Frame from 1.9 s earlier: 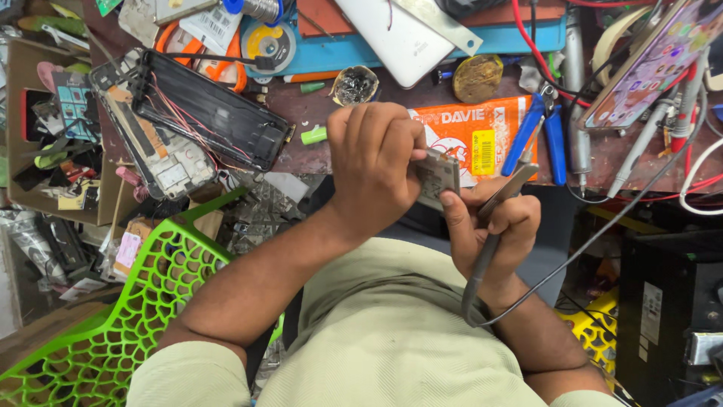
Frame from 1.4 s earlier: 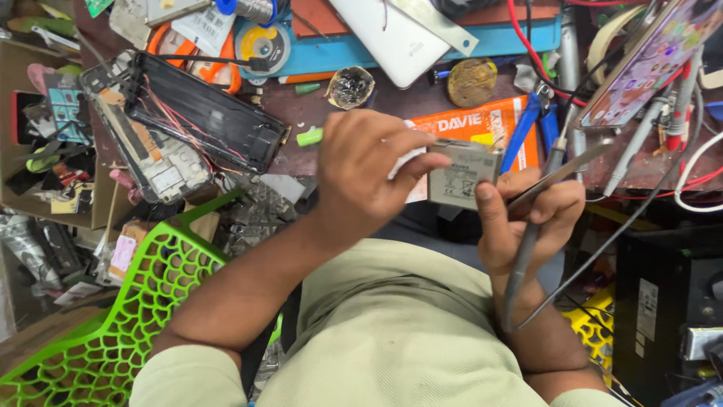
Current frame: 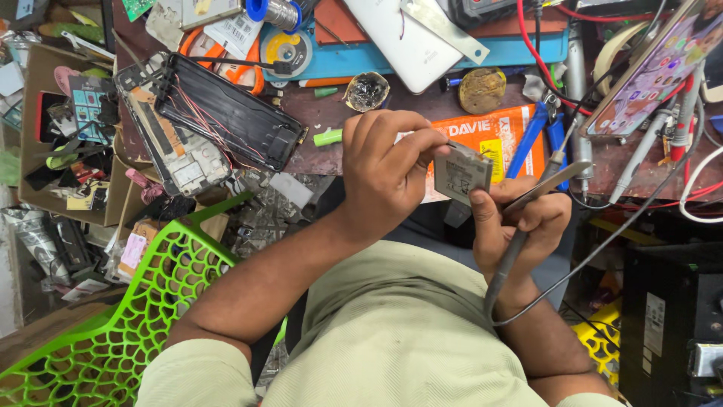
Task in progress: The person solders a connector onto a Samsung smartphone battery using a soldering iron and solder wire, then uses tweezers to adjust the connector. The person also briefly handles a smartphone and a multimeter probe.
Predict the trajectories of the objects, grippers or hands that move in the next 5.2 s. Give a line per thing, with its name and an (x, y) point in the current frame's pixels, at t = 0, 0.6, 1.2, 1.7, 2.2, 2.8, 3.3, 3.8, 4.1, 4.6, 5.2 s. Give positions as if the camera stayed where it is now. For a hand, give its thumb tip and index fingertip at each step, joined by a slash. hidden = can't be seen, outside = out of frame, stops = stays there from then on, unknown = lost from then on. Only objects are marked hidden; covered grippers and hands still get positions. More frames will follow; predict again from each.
Samsung phone battery: (462, 174) (448, 175) (472, 180) (466, 211) (435, 253) (497, 194) (467, 211) (501, 203) (517, 200) (599, 182) (504, 180)
soldering iron with dark handle: (514, 249) (503, 239) (545, 224) (550, 222) (518, 224) (583, 235) (558, 245) (592, 231) (603, 227) (673, 230) (584, 238)
curved metal tweezers: (547, 187) (519, 181) (558, 166) (542, 167) (520, 219) (592, 174) (550, 180) (584, 174) (600, 175) (701, 186) (616, 176)
left hand: (441, 146)/(439, 138) (419, 135)/(421, 134) (451, 153)/(442, 146) (444, 180)/(443, 192) (422, 133)/(436, 144) (444, 189)/(425, 178) (453, 186)/(442, 186) (425, 174)/(413, 125) (422, 173)/(418, 156) (457, 261)/(445, 243) (430, 162)/(434, 162)
right hand: (477, 193)/(526, 211) (463, 195)/(508, 206) (493, 188)/(542, 204) (493, 213)/(542, 207) (463, 245)/(515, 250) (520, 207)/(579, 214) (494, 215)/(548, 220) (527, 209)/(585, 209) (543, 201)/(602, 207) (621, 189)/(678, 219) (542, 181)/(582, 210)

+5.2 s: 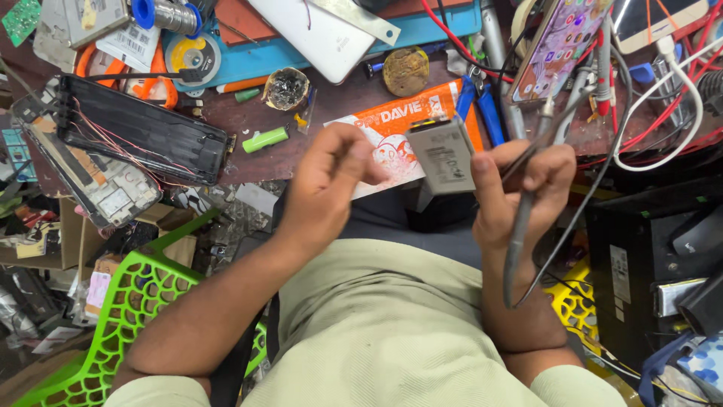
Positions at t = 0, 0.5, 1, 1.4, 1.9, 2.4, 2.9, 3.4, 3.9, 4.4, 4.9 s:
Samsung phone battery: (443, 157) (381, 177) (383, 162) (377, 140) (373, 141) (376, 148) (369, 137) (369, 137) (369, 153) (383, 175) (384, 180)
soldering iron with dark handle: (525, 203) (535, 194) (596, 196) (565, 197) (511, 189) (497, 106) (473, 88) (506, 93) (549, 171) (570, 224) (560, 231)
curved metal tweezers: (544, 138) (552, 152) (585, 177) (536, 189) (514, 211) (486, 111) (464, 82) (502, 78) (539, 178) (535, 237) (521, 246)
left hand: (365, 150)/(371, 150) (360, 146)/(372, 139) (390, 200)/(395, 121) (432, 217)/(419, 160) (410, 195)/(411, 179) (396, 205)/(376, 121) (383, 184)/(369, 111) (381, 186)/(369, 113) (383, 191)/(371, 122) (394, 200)/(384, 137) (400, 214)/(384, 143)
right hand: (478, 153)/(520, 176) (519, 149)/(541, 171) (542, 180)/(597, 190) (496, 187)/(564, 194) (437, 200)/(508, 190) (436, 87)/(485, 103) (416, 70)/(464, 81) (439, 73)/(500, 79) (486, 155)/(549, 170) (491, 188)/(558, 221) (477, 198)/(551, 230)

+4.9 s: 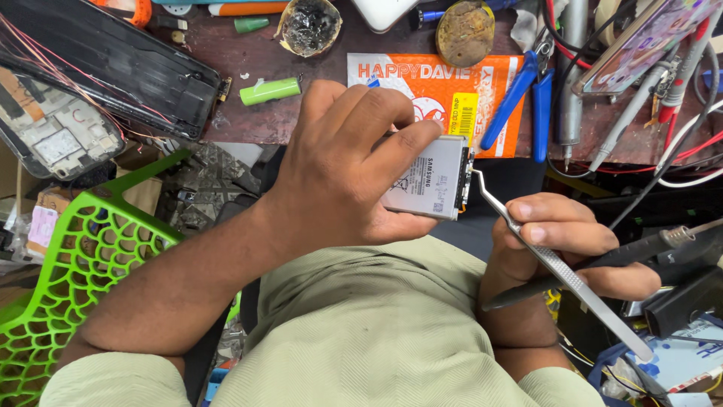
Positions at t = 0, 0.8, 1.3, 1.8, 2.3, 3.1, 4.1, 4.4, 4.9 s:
Samsung phone battery: (424, 175) (438, 173) (439, 170) (444, 195) (421, 175) (409, 166) (414, 161) (411, 162) (416, 171)
soldering iron with dark handle: (610, 260) (634, 215) (626, 210) (615, 204) (631, 202) (554, 97) (602, 116) (642, 233) (618, 258)
curved metal tweezers: (559, 267) (598, 217) (595, 191) (601, 172) (616, 152) (571, 53) (604, 54) (624, 210) (580, 275)
clear film strip with blue tab: (373, 85) (367, 61) (374, 73) (365, 79) (374, 59) (330, 50) (330, 50) hidden hidden
left hand: (429, 214)/(433, 129) (428, 178)/(451, 137) (419, 168)/(450, 159) (418, 200)/(457, 193) (412, 202)/(443, 136) (406, 193)/(422, 120) (412, 187)/(425, 119) (417, 191)/(426, 120) (420, 206)/(427, 130)
right hand: (519, 205)/(593, 253) (569, 199)/(621, 204) (567, 173)/(639, 181) (559, 176)/(620, 175) (568, 132)/(664, 163) (478, 40)/(568, 40) (526, 56)/(679, 33) (578, 188)/(661, 201) (505, 214)/(593, 253)

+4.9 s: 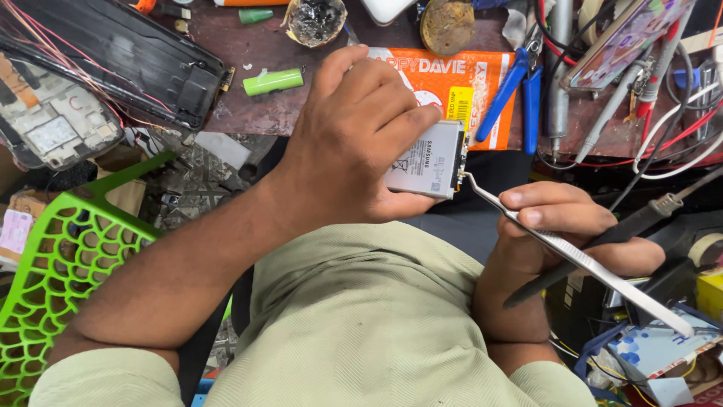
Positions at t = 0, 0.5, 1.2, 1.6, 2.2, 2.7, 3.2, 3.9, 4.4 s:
Samsung phone battery: (420, 158) (423, 163) (435, 159) (443, 163) (450, 168) (415, 163) (392, 122) (414, 169) (437, 180)
soldering iron with dark handle: (610, 237) (605, 248) (622, 212) (613, 207) (614, 205) outside (661, 153) (532, 159) (599, 205)
curved metal tweezers: (576, 254) (564, 263) (594, 212) (590, 200) (597, 192) outside (597, 159) (450, 76) (450, 76)
left hand: (422, 194)/(431, 118) (424, 200)/(430, 125) (413, 196)/(435, 118) (413, 201)/(435, 123) (419, 186)/(442, 128) (427, 178)/(432, 128) (398, 157)/(399, 75) (395, 171)/(434, 131) (424, 201)/(458, 185)
right hand: (504, 200)/(586, 235) (548, 242)/(587, 242) (551, 206)/(607, 213) (554, 198)/(614, 191) (565, 183)/(619, 197) outside (540, 133)/(605, 163) (468, 131)/(512, 147) (547, 170)/(588, 179)

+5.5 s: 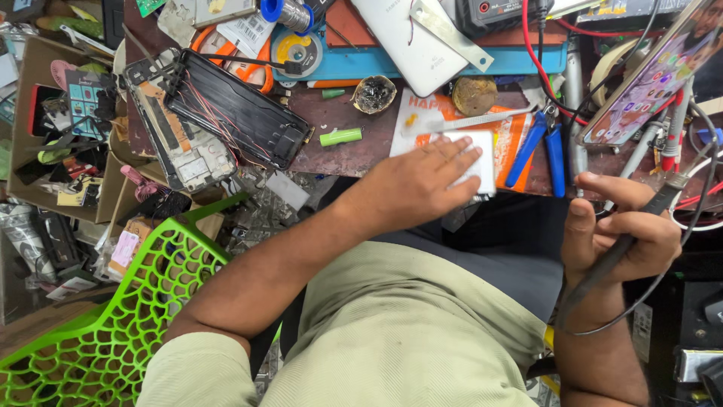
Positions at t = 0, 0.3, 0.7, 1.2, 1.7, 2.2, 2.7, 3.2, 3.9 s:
soldering iron with dark handle: (633, 232) (655, 253) (656, 243) (602, 216) (590, 232) (532, 262) (517, 263) (513, 261) (513, 258)
blue spool of solder wire: (287, 12) (287, 12) (287, 12) (305, 20) (410, 205) (413, 207) (424, 209) stops
left hand: (457, 194)/(469, 179) (435, 179)/(460, 166) (300, 46)/(265, 5) (317, 35)/(302, 8) (426, 223)/(429, 188) (430, 221)/(424, 200) (444, 219)/(435, 198) stops
right hand: (577, 205)/(621, 215) (653, 257)/(654, 222) (635, 212)/(645, 201) (611, 200)/(581, 187) (593, 218)/(563, 206) (498, 236)/(506, 223) (483, 238)/(494, 227) (479, 239)/(491, 229) (482, 238)/(498, 236)

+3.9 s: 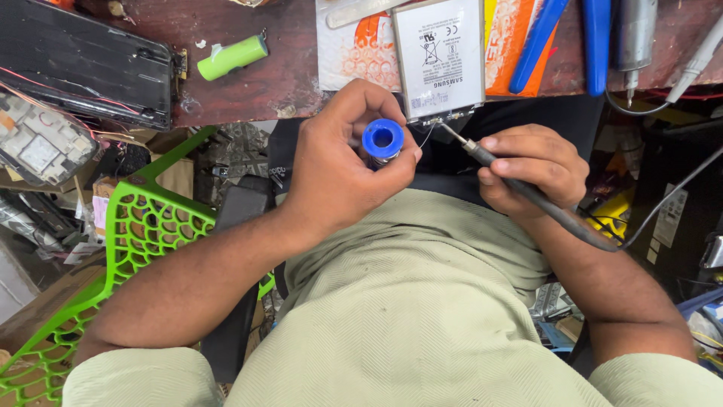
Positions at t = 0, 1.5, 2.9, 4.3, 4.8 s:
blue spool of solder wire: (382, 142) (386, 143) (389, 144) (374, 158) (366, 148)
left hand: (414, 149)/(396, 124) (414, 146)/(396, 121) (416, 144)/(397, 124) (407, 139)/(392, 118) (416, 133)/(410, 127)

